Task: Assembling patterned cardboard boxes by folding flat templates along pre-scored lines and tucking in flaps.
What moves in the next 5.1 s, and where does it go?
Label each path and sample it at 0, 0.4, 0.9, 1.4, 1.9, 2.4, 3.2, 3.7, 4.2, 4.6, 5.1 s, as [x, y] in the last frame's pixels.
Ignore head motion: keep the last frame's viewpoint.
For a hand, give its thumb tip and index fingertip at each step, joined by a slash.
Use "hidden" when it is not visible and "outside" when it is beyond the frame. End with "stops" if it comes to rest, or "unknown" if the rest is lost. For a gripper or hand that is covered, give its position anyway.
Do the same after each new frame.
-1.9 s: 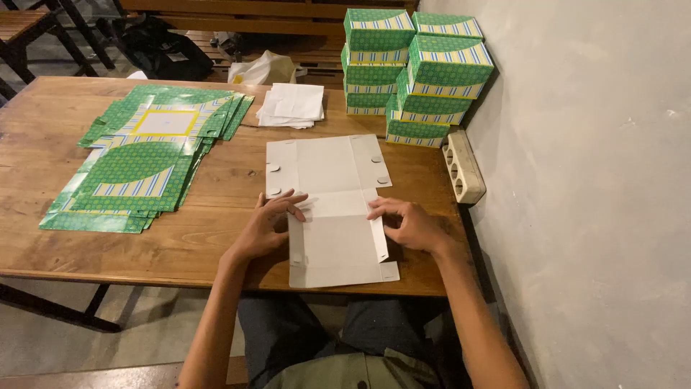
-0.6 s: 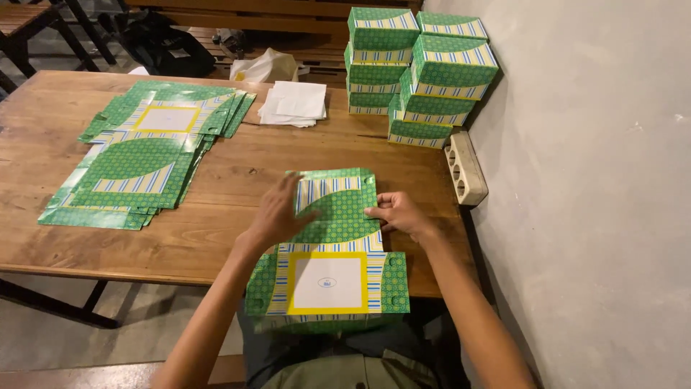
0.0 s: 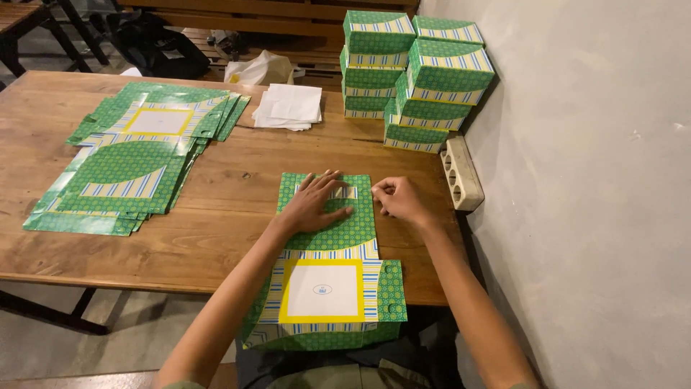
green patterned flat cardboard box template: [326, 253] [325, 253] [326, 252] [328, 252] [328, 252] [327, 254] [337, 244] [342, 243] [343, 243] [333, 251] [334, 252]
left hand: [355, 213]/[348, 188] [355, 213]/[341, 174] [360, 210]/[340, 175] [363, 207]/[336, 177] [364, 198]/[339, 175] [363, 198]/[340, 177] [359, 188]/[350, 175] [361, 195]/[352, 173] [365, 212]/[363, 186] [362, 224]/[366, 187] [362, 210]/[364, 186]
right hand: [373, 191]/[372, 191] [370, 202]/[371, 195] [372, 203]/[371, 197] [374, 202]/[375, 195] [366, 205]/[373, 194] [366, 206]/[374, 192] [373, 185]/[378, 179] [374, 183]/[370, 174] [368, 196]/[367, 187] [369, 193]/[370, 182] [363, 219]/[364, 179]

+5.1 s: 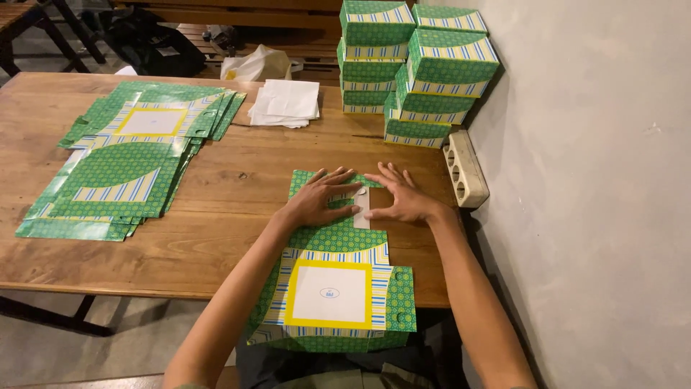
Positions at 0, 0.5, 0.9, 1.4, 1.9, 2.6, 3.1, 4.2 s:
left hand: [362, 210]/[364, 185] [362, 210]/[363, 186] [361, 210]/[362, 186] [360, 211]/[362, 186] [360, 210]/[362, 187] [361, 211]/[363, 187] [361, 210]/[362, 187] [336, 180]/[338, 166]
right hand: [363, 220]/[364, 178] [361, 226]/[363, 176] [362, 205]/[364, 176] [365, 197]/[369, 174] [357, 228]/[367, 170] [366, 194]/[368, 173] [366, 206]/[371, 174] [367, 194]/[366, 175]

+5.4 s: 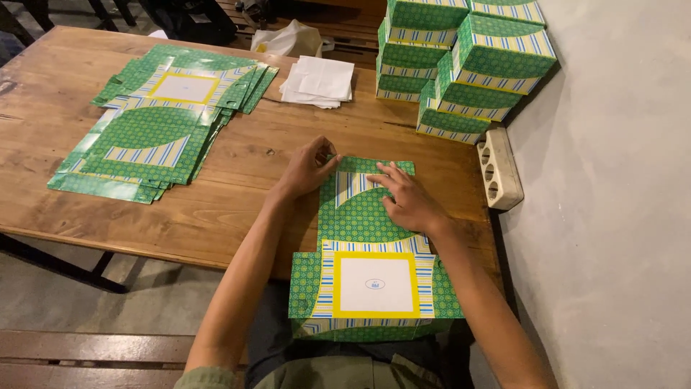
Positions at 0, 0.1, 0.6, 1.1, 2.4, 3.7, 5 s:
left hand: [343, 160]/[335, 154] [341, 157]/[335, 152] [331, 156]/[323, 149] [357, 183]/[354, 160] [350, 204]/[345, 151] [351, 174]/[339, 139] [350, 180]/[339, 141]
right hand: [386, 198]/[367, 178] [386, 198]/[369, 178] [397, 192]/[382, 173] [375, 185]/[376, 162] [358, 197]/[360, 172] stops

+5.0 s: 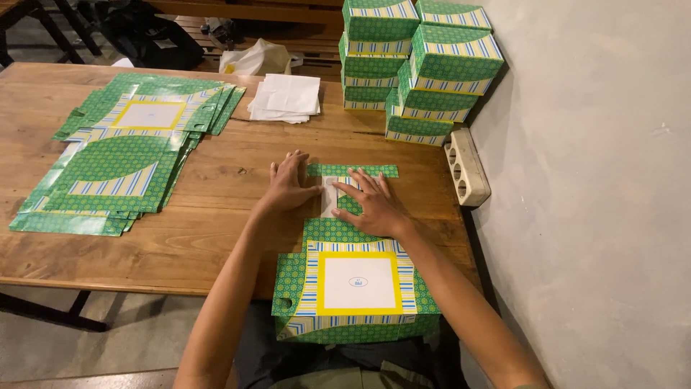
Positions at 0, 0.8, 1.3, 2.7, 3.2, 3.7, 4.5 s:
green patterned flat cardboard box template: [356, 246] [356, 246] [356, 245] [324, 222] [320, 222] stops
left hand: [324, 192]/[309, 154] [333, 223]/[311, 169] [334, 204]/[326, 190] [289, 261]/[308, 256] [330, 271]/[329, 234] [315, 269]/[327, 236] [295, 274]/[305, 246]
right hand: [330, 210]/[333, 185] [366, 197]/[348, 173] [393, 196]/[402, 181] [371, 261]/[360, 262] [356, 265]/[326, 250] [347, 268]/[346, 252] [369, 268]/[373, 255]

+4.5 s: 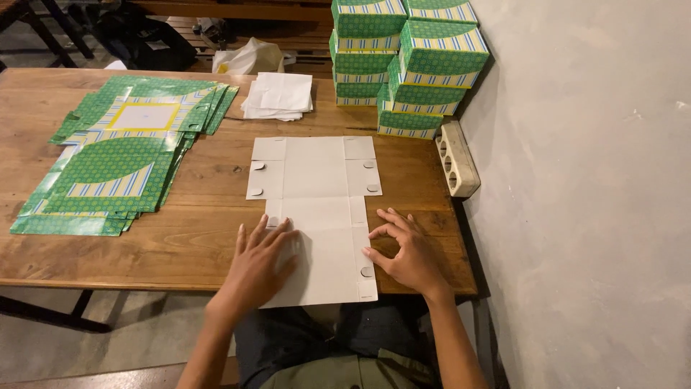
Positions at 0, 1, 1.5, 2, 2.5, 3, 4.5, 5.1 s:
green patterned flat cardboard box template: [315, 214] [332, 211] [339, 214] [348, 223] [344, 217] stops
left hand: [294, 262]/[303, 235] [383, 261]/[369, 220] [388, 262]/[380, 225] [396, 273]/[378, 230] [375, 242]/[374, 210] [372, 236]/[367, 207] [370, 236]/[366, 206] [374, 224]/[355, 195]
right hand: [366, 254]/[370, 242] [379, 229]/[379, 214] [391, 226]/[387, 210] [387, 235]/[380, 220] [379, 221]/[378, 204] [376, 229]/[375, 199] [372, 230]/[373, 191] [374, 207]/[377, 190]

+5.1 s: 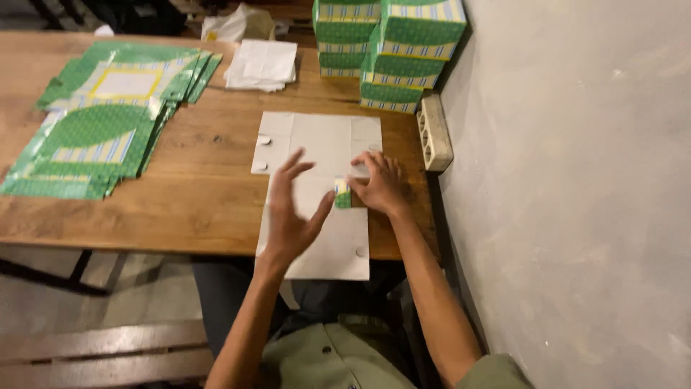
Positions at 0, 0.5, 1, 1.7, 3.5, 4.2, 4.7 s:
right hand: [347, 182]/[352, 166] [343, 194]/[349, 165] [347, 186]/[348, 167] [343, 194]/[347, 167] [348, 189]/[347, 170] [326, 176]/[315, 155] [327, 178]/[319, 157]

